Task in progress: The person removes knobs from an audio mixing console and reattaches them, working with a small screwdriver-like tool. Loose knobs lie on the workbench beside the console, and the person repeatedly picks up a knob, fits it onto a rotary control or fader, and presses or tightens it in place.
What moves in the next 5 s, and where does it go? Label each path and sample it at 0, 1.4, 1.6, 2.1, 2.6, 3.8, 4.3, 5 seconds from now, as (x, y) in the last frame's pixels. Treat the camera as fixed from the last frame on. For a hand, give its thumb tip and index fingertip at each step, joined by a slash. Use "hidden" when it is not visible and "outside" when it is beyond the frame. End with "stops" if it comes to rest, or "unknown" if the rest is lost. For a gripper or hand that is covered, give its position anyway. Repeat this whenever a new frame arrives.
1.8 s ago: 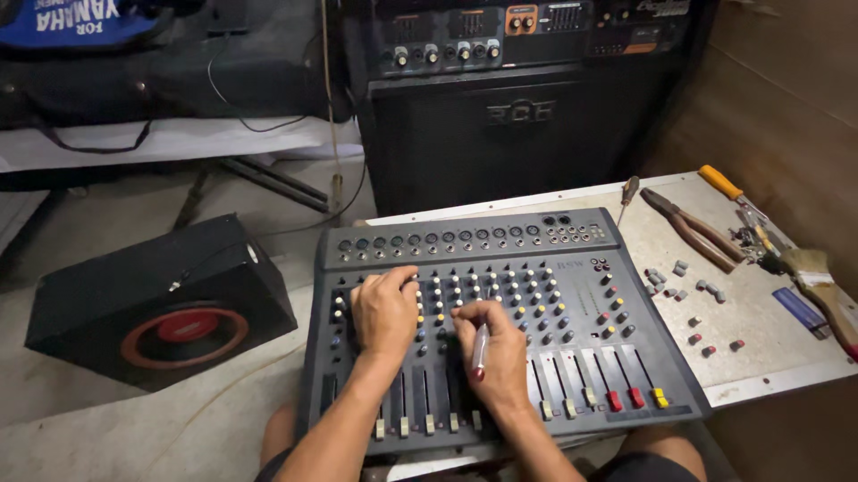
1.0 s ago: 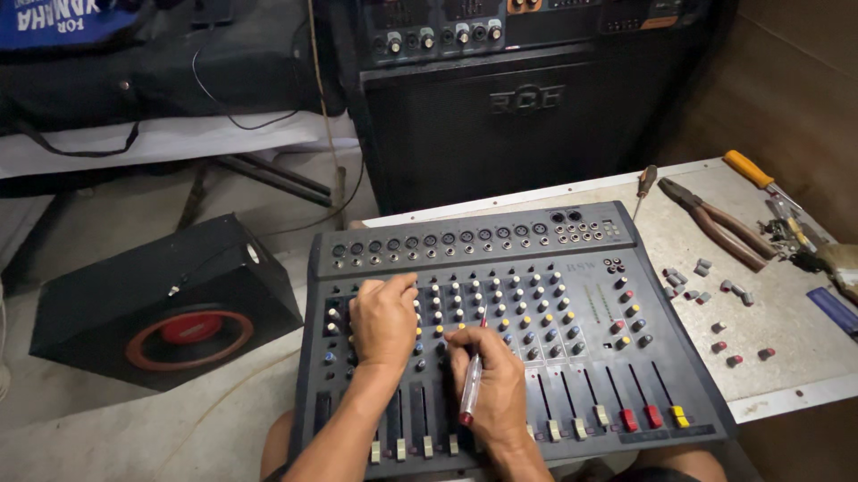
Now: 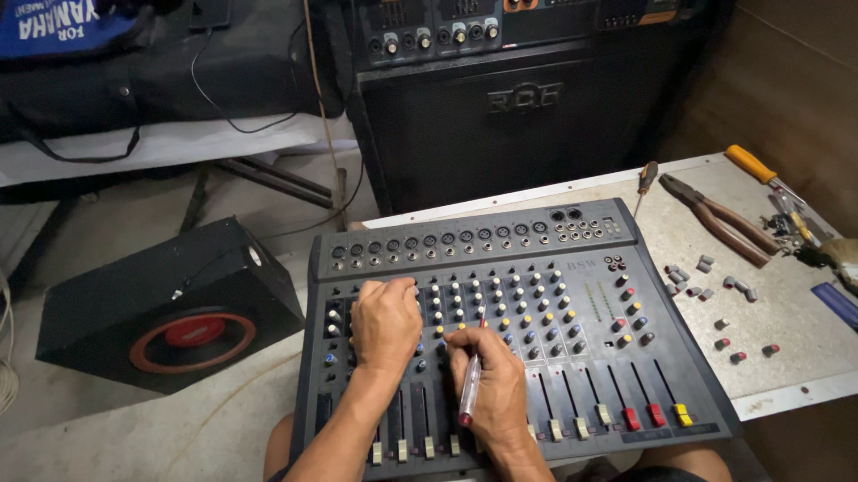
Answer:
clear tester screwdriver with red cap: (472, 375) (468, 378) (483, 385) (654, 408) (701, 411) (705, 328) (688, 365) (548, 418)
left hand: (412, 287)/(410, 284) (406, 280)/(403, 296) (418, 291)/(409, 296) (551, 377)/(535, 358) (669, 430)/(659, 393) (709, 430)/(664, 386) (655, 387)/(640, 371) (499, 418)/(500, 405)
right hand: (457, 346)/(456, 339) (452, 351)/(453, 343) (465, 355)/(465, 345) (635, 366)/(639, 363) (689, 373)/(696, 372) (712, 336)/(716, 312) (680, 341)/(695, 341) (523, 391)/(536, 388)

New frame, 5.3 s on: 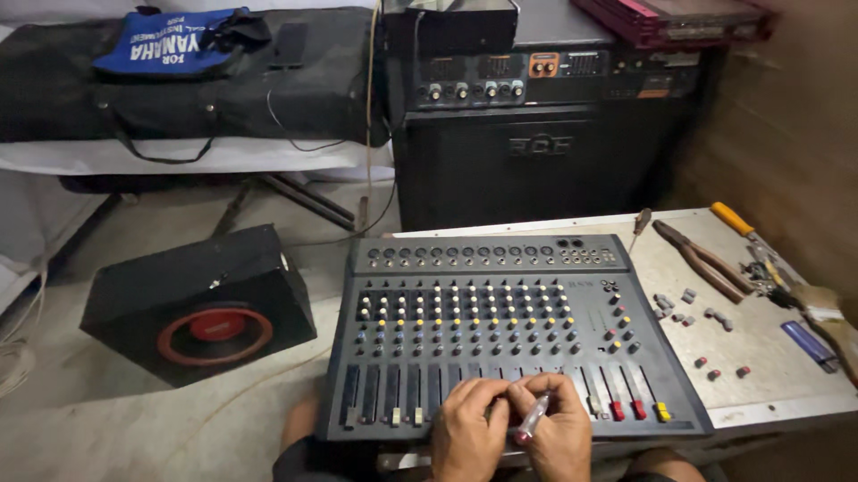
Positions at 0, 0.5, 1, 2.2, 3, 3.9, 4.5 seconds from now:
clear tester screwdriver with red cap: (535, 414) (525, 419) (510, 414) (507, 415) (576, 413) stops
left hand: (504, 399)/(504, 385) (497, 398)/(497, 386) (476, 398)/(475, 386) (476, 395)/(474, 379) (483, 400)/(495, 378) (490, 402)/(482, 395) (493, 399)/(488, 378)
right hand: (517, 390)/(526, 390) (508, 394)/(517, 391) (498, 394)/(506, 393) (497, 399)/(505, 394) (555, 388)/(528, 380) (547, 389)/(524, 385) (547, 386)/(525, 382)

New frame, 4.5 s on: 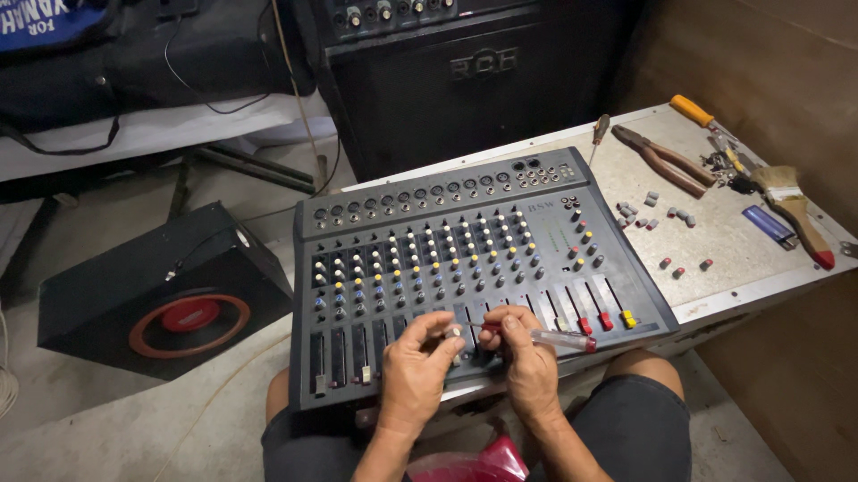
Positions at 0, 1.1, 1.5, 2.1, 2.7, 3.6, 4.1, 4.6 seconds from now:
left hand: (458, 341)/(452, 321) (454, 334)/(446, 323) (456, 338)/(452, 328) (451, 332)/(452, 318) (442, 325)/(452, 311) (440, 322)/(450, 311) (451, 327)/(452, 314) (454, 337)/(450, 327)

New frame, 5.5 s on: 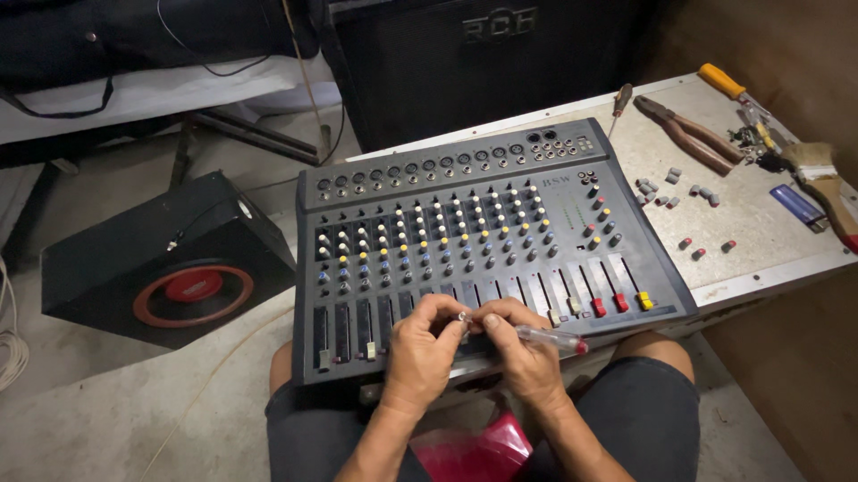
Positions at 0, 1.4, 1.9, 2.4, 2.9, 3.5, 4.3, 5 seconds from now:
clear tester screwdriver with red cap: (531, 335) (556, 317) (548, 319) (557, 318) (543, 322) stops
small gray knob with white cap: (463, 317) (481, 313) (479, 314) (466, 309) (455, 305) stops
left hand: (462, 320)/(462, 312) (478, 314)/(474, 306) (475, 316)/(472, 308) (468, 316)/(463, 305) (456, 311)/(456, 301) (453, 310)/(458, 299) (457, 316)/(455, 299) (449, 309)/(456, 292)
right hand: (490, 319)/(474, 320) (518, 302)/(503, 306) (509, 304)/(495, 311) (526, 303)/(510, 306) (509, 304)/(493, 308) stops

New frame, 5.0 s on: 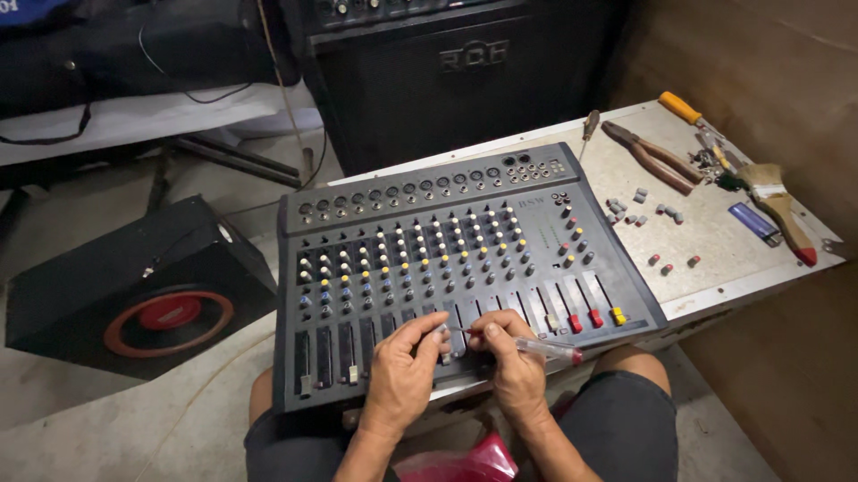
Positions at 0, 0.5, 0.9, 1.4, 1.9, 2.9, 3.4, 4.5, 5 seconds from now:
clear tester screwdriver with red cap: (527, 344) (522, 346) (515, 350) (524, 349) (537, 352) outside outside outside outside
small gray knob with white cap: (442, 329) (444, 333) (446, 335) (442, 329) (448, 327) outside outside outside outside
left hand: (436, 334)/(443, 316) (439, 335)/(446, 324) (439, 339)/(445, 324) (443, 336)/(446, 325) (450, 336)/(452, 323) outside outside outside outside
right hand: (493, 327)/(478, 329) (486, 329)/(473, 331) (477, 334)/(466, 336) (487, 335)/(475, 335) (481, 332)/(483, 320) outside outside outside outside

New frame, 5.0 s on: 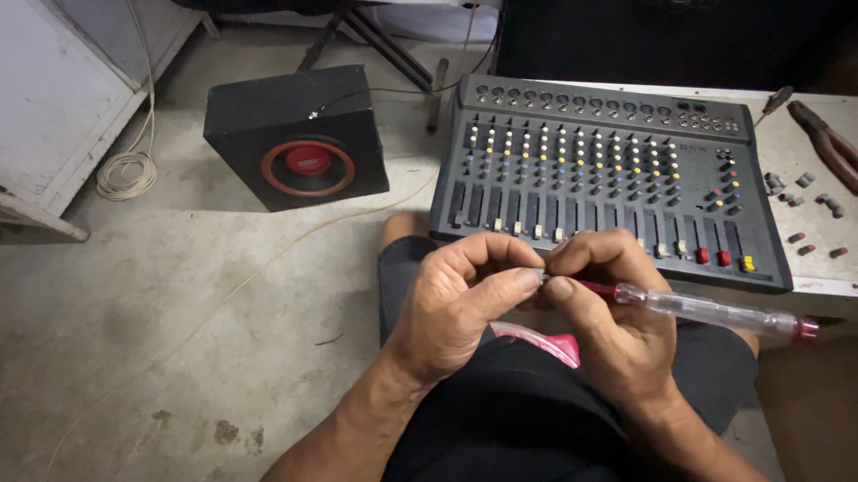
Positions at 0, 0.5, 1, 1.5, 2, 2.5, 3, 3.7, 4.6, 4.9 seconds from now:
clear tester screwdriver with red cap: (681, 305) (718, 297) (659, 343) (625, 346) (614, 344) (605, 336) (579, 303) (606, 296) (607, 300) (610, 303)
small gray knob with white cap: (539, 276) (527, 265) (518, 264) (520, 270) (519, 271) (488, 273) (493, 268) (499, 261) (505, 263) (506, 261)
left hand: (526, 274)/(538, 267) (511, 264)/(521, 257) (495, 256)/(517, 257) (494, 260)/(518, 259) (495, 268)/(515, 260) (480, 277)/(496, 269) (472, 261)/(501, 267) (494, 266)/(508, 252) (487, 264)/(498, 259) (492, 259)/(508, 255)
right hand: (557, 282)/(566, 269) (612, 274)/(615, 267) (557, 302)/(564, 288) (539, 297)/(551, 285) (533, 295)/(539, 284) (517, 301)/(522, 287) (490, 288)/(503, 274) (539, 279)/(541, 271) (539, 282)/(538, 273) (545, 283)/(546, 273)

